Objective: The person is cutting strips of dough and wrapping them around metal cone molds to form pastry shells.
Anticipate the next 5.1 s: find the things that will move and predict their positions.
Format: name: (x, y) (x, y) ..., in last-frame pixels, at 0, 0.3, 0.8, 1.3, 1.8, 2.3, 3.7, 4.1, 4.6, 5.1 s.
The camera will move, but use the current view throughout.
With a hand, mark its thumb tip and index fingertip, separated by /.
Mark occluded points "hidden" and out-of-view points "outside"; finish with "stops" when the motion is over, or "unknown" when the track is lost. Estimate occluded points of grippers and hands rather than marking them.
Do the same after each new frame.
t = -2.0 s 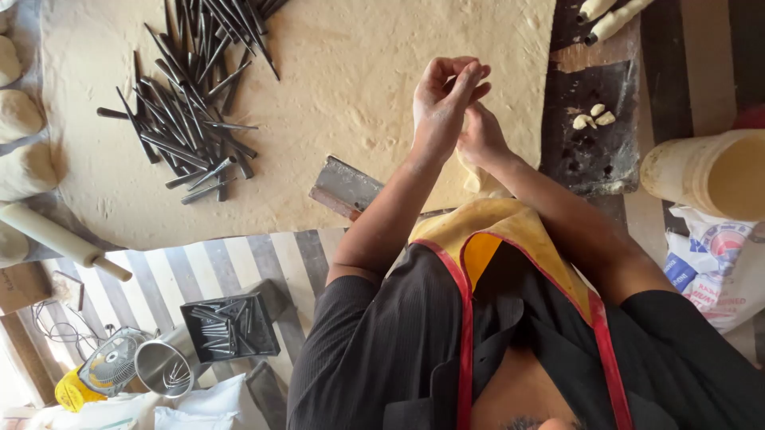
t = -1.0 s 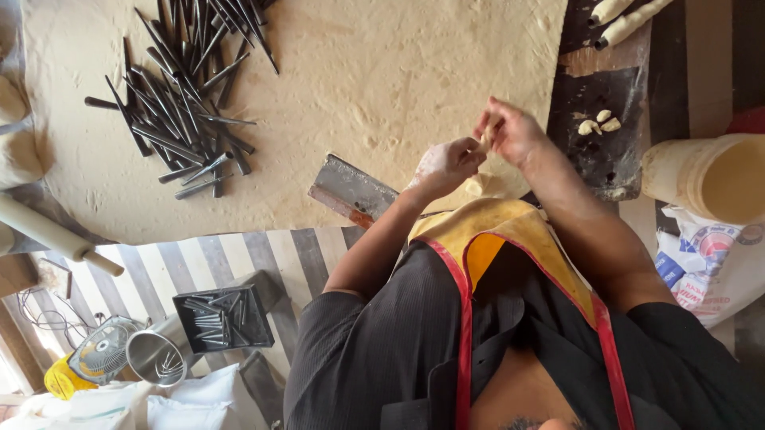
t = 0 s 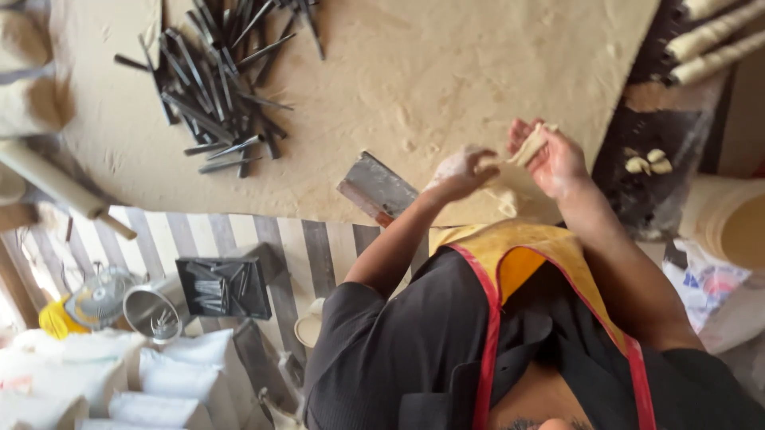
dough strip: (519, 160) (484, 159) (471, 163) (481, 165) (490, 170) (507, 167) (535, 191) (528, 188) (530, 182) (533, 174)
metal cone mold: hidden hidden hidden outside outside (514, 140) (532, 171) (512, 170) (522, 162) (535, 154)
left hand: (496, 169)/(492, 152) (339, 26)/(319, 15) outside outside outside (479, 164)/(486, 140) (500, 205)/(508, 181) (490, 197)/(496, 174) (492, 187)/(499, 168) (482, 175)/(491, 159)
right hand: (544, 126)/(535, 122) (516, 133)/(513, 113) (492, 139)/(483, 132) (509, 137)/(497, 126) (519, 135)/(503, 132) (543, 121)/(537, 109) (559, 151)/(549, 132) (540, 155)/(528, 138) stops

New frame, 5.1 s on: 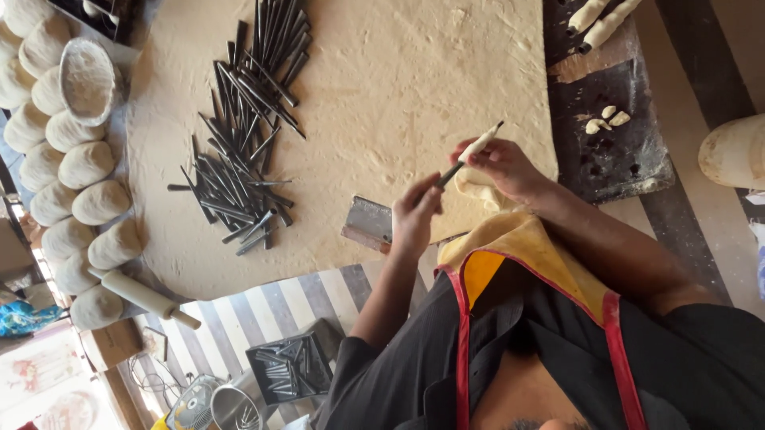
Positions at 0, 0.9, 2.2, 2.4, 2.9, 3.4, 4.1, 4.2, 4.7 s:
dough strip: (472, 173) (479, 164) (489, 141) (490, 141) (489, 141) (485, 150) (480, 149) (479, 147) (494, 153)
metal cone mold: (466, 158) (472, 157) (478, 152) (482, 150) (484, 147) (483, 152) (479, 152) (478, 150) (492, 154)
left hand: (432, 187)/(438, 174) (424, 184)/(431, 179) (446, 183)/(446, 179) (448, 182)/(448, 181) (451, 183)/(452, 180) (447, 188)/(446, 183) stops
right hand: (471, 158)/(460, 149) (472, 164)/(465, 151) (476, 165)/(467, 153) (479, 166)/(467, 153) (477, 168)/(464, 154) (469, 179)/(457, 169) (468, 186)/(455, 173) (467, 182)/(454, 170) (470, 192)/(456, 173)

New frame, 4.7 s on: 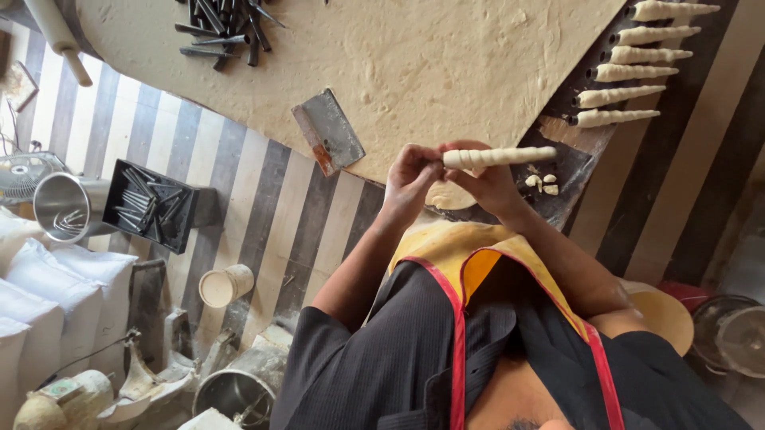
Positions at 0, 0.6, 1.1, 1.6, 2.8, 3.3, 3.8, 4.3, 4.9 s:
metal dough scraper: (327, 131) (327, 131) (327, 131) (327, 131) (327, 131) (327, 131) (327, 131) (362, 133) (401, 121)
dough strip: (494, 156) (502, 151) (499, 148) (500, 133) (556, 182) (635, 184) (652, 160) (676, 144) (676, 144)
metal cone mold: (491, 156) (498, 152) (498, 148) (499, 134) (562, 183) (633, 184) (650, 159) (675, 145) (675, 145)
short dough offcut: hidden hidden hidden hidden (548, 209) (569, 213) (588, 217) stops
left hand: (435, 160)/(435, 156) (447, 162)/(445, 154) (446, 157)/(447, 154) (449, 162)/(447, 157) (561, 188)/(569, 170) (627, 200)/(643, 172) (629, 171)/(646, 146) (373, 158)/(362, 152) (432, 148)/(421, 127)
right hand: (450, 173)/(452, 149) (458, 171)/(456, 151) (458, 168)/(456, 152) (464, 163)/(464, 156) (544, 203)/(542, 194) (588, 204)/(594, 196) (622, 225)/(631, 220) (602, 183)/(607, 178) (598, 199)/(597, 195)

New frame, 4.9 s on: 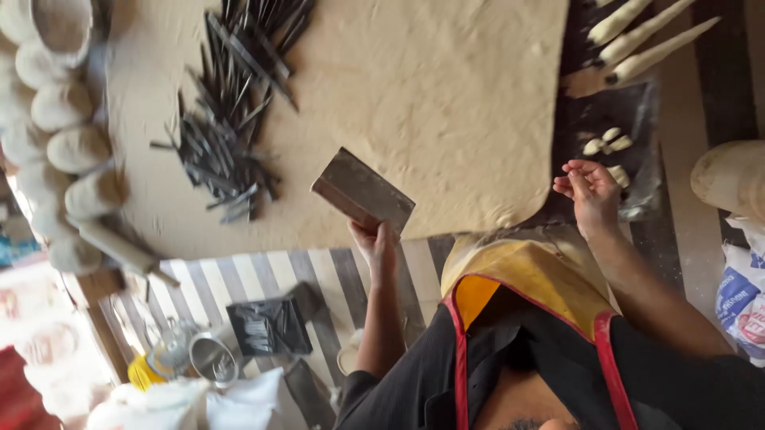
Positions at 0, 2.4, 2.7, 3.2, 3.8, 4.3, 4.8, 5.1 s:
metal dough scraper: (363, 193) (492, 1) outside outside (504, 71) (499, 166) (490, 182) (486, 178)
long dough strip: hidden hidden hidden hidden hidden (581, 108) (581, 108) (534, 109)
left hand: (386, 221)/(367, 211) outside outside outside (546, 73)/(533, 19) (530, 197)/(513, 149) (516, 225)/(494, 182) (500, 228)/(484, 187)
right hand: (573, 169)/(571, 164) outside outside unknown

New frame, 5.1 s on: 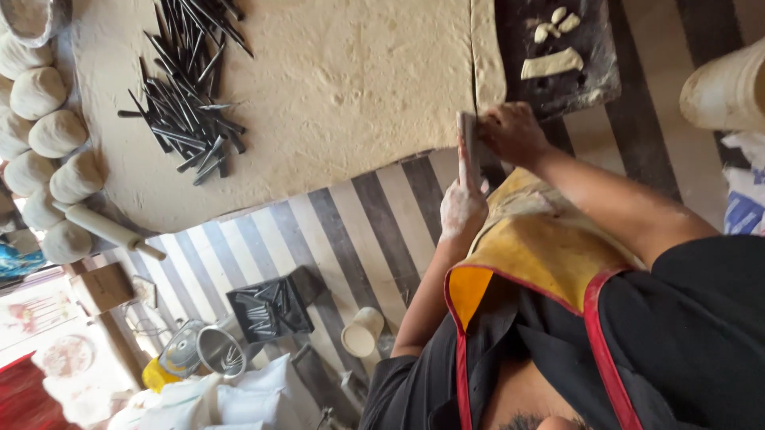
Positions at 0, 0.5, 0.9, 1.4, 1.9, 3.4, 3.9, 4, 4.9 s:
metal dough scraper: (467, 149) (455, 147) outside outside outside (451, 50) (431, 115) (428, 109) (364, 108)
long dough strip: (488, 54) (486, 45) (477, 21) stops
left hand: (477, 193)/(453, 149) (454, 185)/(430, 140) (426, 28)/outside outside outside (461, 108)/(440, 55) (443, 165)/(422, 116) (440, 158)/(417, 114) (372, 143)/(341, 128)
right hand: (481, 139)/(478, 124) (494, 120)/(499, 115) outside unknown

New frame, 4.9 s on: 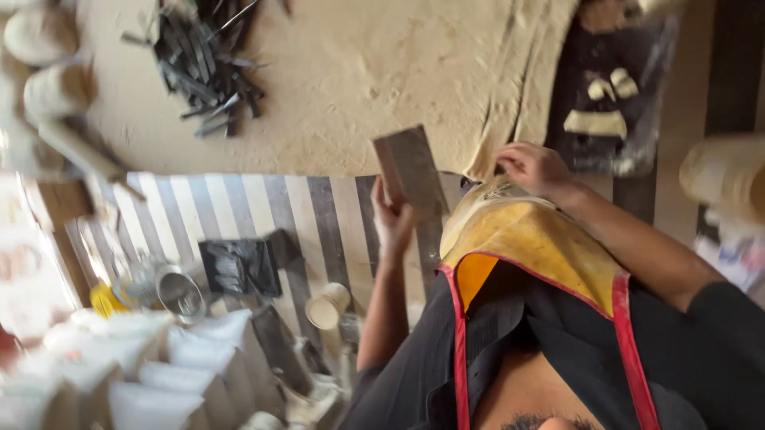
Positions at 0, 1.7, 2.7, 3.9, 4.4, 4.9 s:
metal dough scraper: (410, 173) (325, 134) stops
long dough strip: (544, 66) hidden (517, 82) (528, 86) (539, 79) (544, 84)
metal cone mold: hidden outside (487, 108) (501, 106) (486, 143) (525, 117)
left hand: (407, 203)/(380, 178) (322, 31)/(316, 7) (495, 131)/(495, 120) (473, 129)/(480, 109) (471, 151)/(485, 141) (481, 135)/(491, 123)

